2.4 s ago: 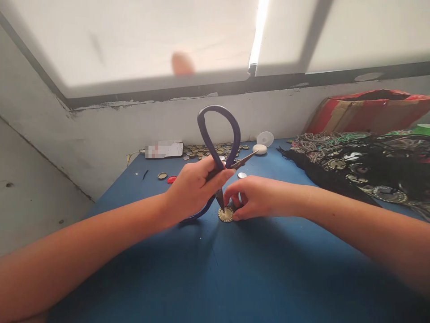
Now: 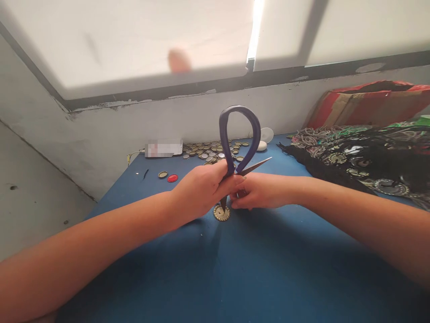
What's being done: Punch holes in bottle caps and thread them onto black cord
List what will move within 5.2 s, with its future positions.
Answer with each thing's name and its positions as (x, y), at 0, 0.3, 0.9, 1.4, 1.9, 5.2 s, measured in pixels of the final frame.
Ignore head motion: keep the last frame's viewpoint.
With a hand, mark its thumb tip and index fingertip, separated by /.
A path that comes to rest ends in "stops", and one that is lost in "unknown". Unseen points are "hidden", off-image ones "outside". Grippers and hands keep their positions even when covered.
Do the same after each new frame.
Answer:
blue-handled scissors: (231, 175) (233, 174) (237, 185) (231, 191) (231, 193) (237, 187)
wooden-handled hammer: hidden hidden hidden (173, 199) (136, 195) hidden
left hand: (238, 178)/(231, 184) (242, 179)/(228, 186) (235, 186)/(225, 188) (154, 214)/(165, 205) (127, 220)/(132, 226) unknown
right hand: (236, 206)/(222, 207) (271, 162)/(265, 167) (249, 96)/(234, 133) (242, 113)/(231, 121) (235, 121)/(226, 127) (240, 120)/(241, 128)

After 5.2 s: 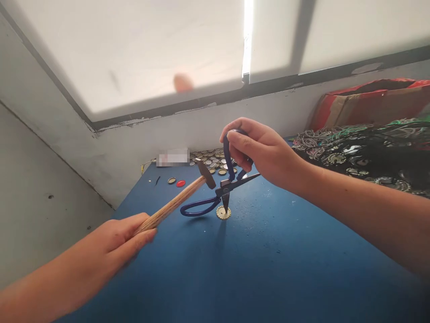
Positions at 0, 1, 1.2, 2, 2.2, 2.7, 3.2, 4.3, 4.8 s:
blue-handled scissors: (226, 187) (252, 147) (225, 174) (229, 154) (230, 157) (229, 160) (227, 159) (219, 153) (220, 156)
flattened gold bottle cap: (224, 213) (244, 164) hidden hidden hidden hidden (245, 160) (243, 151) (250, 144)
right hand: (225, 135)/(226, 141) (272, 97)/(261, 96) (221, 197)/(207, 202) (238, 155)/(247, 167) (236, 161)/(246, 172) (235, 168)/(244, 176) (235, 167)/(243, 175) (233, 160)/(240, 167) (239, 153)/(247, 161)

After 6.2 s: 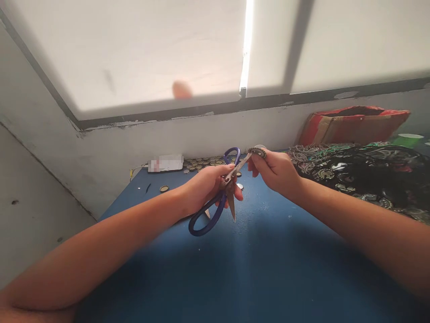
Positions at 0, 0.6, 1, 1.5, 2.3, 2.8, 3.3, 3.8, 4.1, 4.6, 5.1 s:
blue-handled scissors: (227, 179) (225, 181) (221, 159) (221, 159) (220, 163) (225, 164) (218, 175) (215, 196) (221, 199) (192, 202) (193, 199)
flattened gold bottle cap: (257, 152) (257, 149) (251, 148) (247, 155) (241, 160) (244, 162) (248, 160) (251, 162) (266, 146) (242, 166) (271, 141)
left hand: (235, 165)/(237, 184) (240, 164)/(234, 184) (224, 163)/(214, 164) (221, 165)/(209, 166) (222, 168)/(210, 167) (224, 169)/(214, 170) (233, 166)/(221, 179) (239, 168)/(229, 190) (248, 169)/(240, 198) (202, 196)/(188, 201) (298, 224)/(297, 227)
right hand: (253, 156)/(250, 168) (253, 150)/(251, 165) (243, 154)/(247, 166) (238, 157)/(246, 173) (234, 170)/(241, 177) (237, 171)/(244, 175) (240, 169)/(247, 174) (245, 168)/(252, 175) (259, 152)/(262, 162) (239, 170)/(244, 184) (266, 142)/(259, 147)

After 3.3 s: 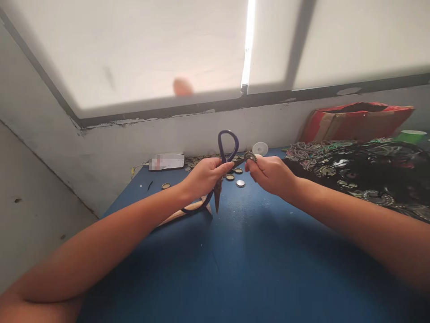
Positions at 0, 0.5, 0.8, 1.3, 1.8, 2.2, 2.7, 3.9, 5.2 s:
blue-handled scissors: (220, 172) (218, 193) (224, 195) (194, 199) (195, 196) stops
flattened gold bottle cap: (250, 157) (254, 159) (269, 142) (244, 162) (274, 138) (288, 140) (283, 142) (279, 146) (277, 148)
left hand: (236, 162)/(223, 176) (242, 164)/(232, 186) (252, 165)/(243, 194) (204, 193)/(190, 198) (300, 220)/(299, 223) (330, 208)/(335, 214) (353, 215)/(353, 222) (351, 216)/(347, 224) (355, 222)/(351, 222)
right hand: (242, 166)/(249, 171) (247, 165)/(254, 172) (261, 149)/(264, 159) (242, 167)/(246, 180) (268, 139)/(261, 145) (285, 137)/(278, 142) (281, 140)/(281, 148) (277, 145)/(273, 151) (273, 147)/(269, 153)

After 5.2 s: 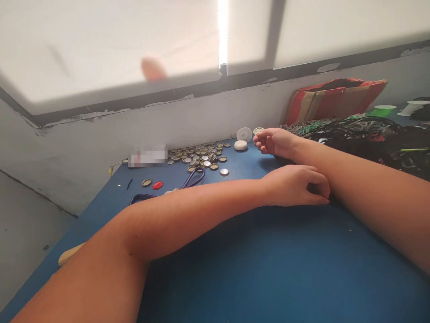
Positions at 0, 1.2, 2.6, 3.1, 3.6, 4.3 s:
flattened gold bottle cap: (258, 132) (245, 143) (237, 153) (224, 182) stops
black cord strand: hidden (276, 233) hidden hidden (227, 320) (265, 289)
left hand: (330, 200)/(326, 200) (224, 213)/(209, 218) unknown
right hand: (254, 132)/(251, 138) (239, 151)/(240, 151) (236, 162)/(237, 158) (230, 169)/(219, 168) (288, 316)/(291, 321) (320, 208)/(305, 201)

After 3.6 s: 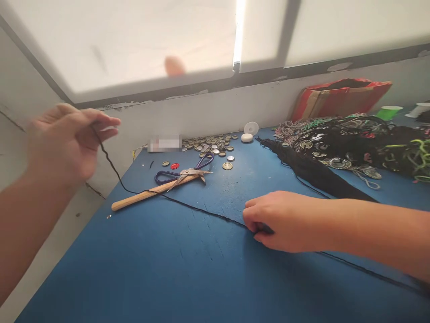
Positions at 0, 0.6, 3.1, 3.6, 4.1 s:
black cord strand: (227, 219) (251, 223) hidden (209, 251) (331, 279)
left hand: (115, 121)/(101, 130) (237, 216)/(238, 219) unknown
right hand: (264, 236)/(265, 237) (293, 173)/(286, 172) outside outside (406, 296)/(391, 293)

